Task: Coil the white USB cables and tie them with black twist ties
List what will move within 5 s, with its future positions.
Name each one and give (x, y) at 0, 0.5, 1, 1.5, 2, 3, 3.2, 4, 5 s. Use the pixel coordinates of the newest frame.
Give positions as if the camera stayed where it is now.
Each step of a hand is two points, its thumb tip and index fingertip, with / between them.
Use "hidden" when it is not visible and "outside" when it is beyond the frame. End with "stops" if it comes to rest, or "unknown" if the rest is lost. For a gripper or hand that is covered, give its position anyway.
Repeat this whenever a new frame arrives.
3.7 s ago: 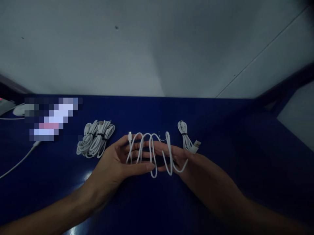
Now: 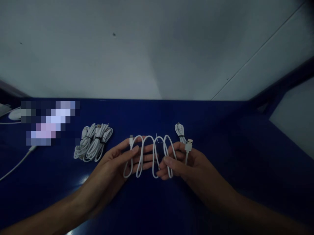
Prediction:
left hand: (142, 146)/(146, 139) (138, 142)/(145, 137) (138, 143)/(143, 135) (147, 154)/(144, 134) (145, 151)/(141, 133) (145, 149)/(142, 132) (146, 149)/(144, 132) (145, 153)/(145, 132) (144, 153)/(145, 133)
right hand: (163, 155)/(164, 161) (163, 153)/(164, 157) (164, 153)/(165, 156) (164, 153)/(164, 157) (164, 153)/(165, 157) (164, 154)/(166, 156) (164, 154)/(165, 156) (161, 158)/(163, 166) (163, 153)/(159, 167)

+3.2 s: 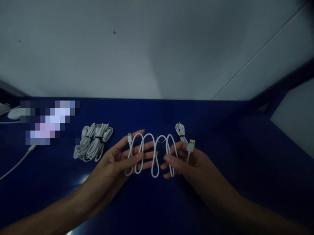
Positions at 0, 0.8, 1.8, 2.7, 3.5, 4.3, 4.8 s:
left hand: (146, 149)/(144, 132) (145, 152)/(145, 132) (144, 153)/(145, 132) (143, 148)/(144, 130) (136, 143)/(142, 129) (136, 143)/(143, 129) (140, 145)/(152, 138)
right hand: (164, 154)/(165, 156) (162, 158)/(164, 166) (163, 153)/(160, 167) (171, 148)/(157, 157) (163, 154)/(156, 162) (163, 154)/(160, 161) (163, 153)/(162, 158)

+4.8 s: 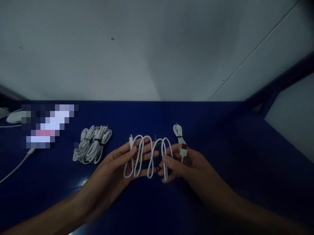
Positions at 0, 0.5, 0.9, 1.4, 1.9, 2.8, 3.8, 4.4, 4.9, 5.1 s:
white USB cable: (152, 157) (152, 157) (152, 156) (151, 156) (151, 157) (147, 159) (148, 168) stops
left hand: (139, 146)/(150, 139) (135, 144)/(144, 133) (134, 143)/(141, 131) (133, 142)/(140, 130) (130, 140)/(137, 130) (129, 138)/(136, 129) (154, 171)/(158, 147) (167, 194)/(165, 158) (161, 189)/(163, 150) (158, 186)/(160, 150)
right hand: (161, 154)/(160, 159) (161, 154)/(159, 159) (162, 154)/(160, 159) (161, 154)/(159, 159) (171, 146)/(161, 153) (162, 159)/(156, 166) (153, 180)/(153, 166) (156, 178)/(151, 153) (155, 177)/(152, 151) (154, 180)/(153, 153)

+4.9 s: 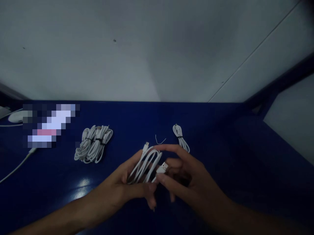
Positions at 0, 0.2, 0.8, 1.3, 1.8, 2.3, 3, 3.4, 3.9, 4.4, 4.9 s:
white USB cable: (148, 166) (149, 167) (149, 168) (154, 180) (148, 184) (152, 182) stops
left hand: (162, 188)/(164, 150) (158, 185)/(161, 149) (152, 183)/(159, 165) (154, 172)/(156, 200) (150, 168)/(152, 200) (152, 170)/(147, 199) (155, 175)/(156, 200) (153, 180)/(147, 207) (153, 182)/(156, 210) (156, 180)/(158, 211) (157, 186)/(160, 207)
right hand: (156, 176)/(153, 150) (155, 178)/(154, 153) (159, 175)/(158, 152) (160, 168)/(154, 163) (147, 161)/(156, 175) (150, 163)/(159, 182) (153, 165)/(162, 180) (156, 165)/(161, 180) (154, 175)/(164, 188) (153, 177)/(165, 188) (152, 182)/(160, 182)

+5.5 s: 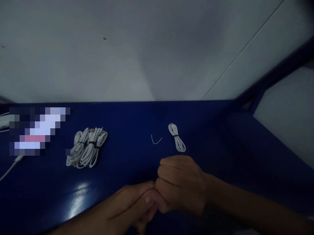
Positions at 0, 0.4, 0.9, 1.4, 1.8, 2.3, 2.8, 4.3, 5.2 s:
white USB cable: (150, 192) (150, 199) (154, 194) (153, 188) (147, 165) (139, 154) (139, 154) (134, 151) (138, 153)
thin twist tie: (155, 144) (155, 144) (155, 144) (155, 144) (155, 144) (154, 143) (155, 142) (155, 141) (145, 164)
left hand: (140, 196)/(151, 220) (153, 187)/(158, 218) (152, 186)/(163, 208) (153, 232)/(152, 213) (143, 171)/(141, 193) (137, 159)/(135, 178) (138, 160)/(137, 178) (135, 155)/(132, 174) (135, 158)/(135, 175)
right hand: (155, 186)/(166, 194) (157, 185)/(164, 191) (156, 179)/(164, 188) (149, 171)/(163, 181) (162, 137)/(159, 140) (158, 144)/(158, 143) (157, 140)/(159, 142) (161, 137)/(160, 142) (151, 162)/(151, 166)

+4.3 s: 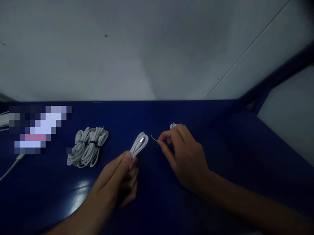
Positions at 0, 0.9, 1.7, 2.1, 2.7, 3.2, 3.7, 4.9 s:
white USB cable: (135, 151) (139, 153) (145, 161) (146, 162) (144, 167) (140, 167) (144, 173) (147, 174)
thin twist tie: (156, 140) (147, 164) (142, 163) (141, 162) (139, 165) (135, 165) (138, 174) (141, 177)
left hand: (136, 155)/(133, 174) (136, 158)/(136, 175) (141, 161)/(144, 189) (142, 159)/(138, 193) (140, 160)/(133, 193) (137, 160)/(128, 191) (140, 163)/(124, 193) (141, 163)/(128, 197)
right hand: (163, 137)/(162, 142) (153, 163)/(153, 167) (150, 163)/(150, 171) (150, 163)/(149, 174) (143, 171)/(156, 173) (141, 175)/(148, 173) (141, 180)/(140, 166) (144, 178)/(150, 182)

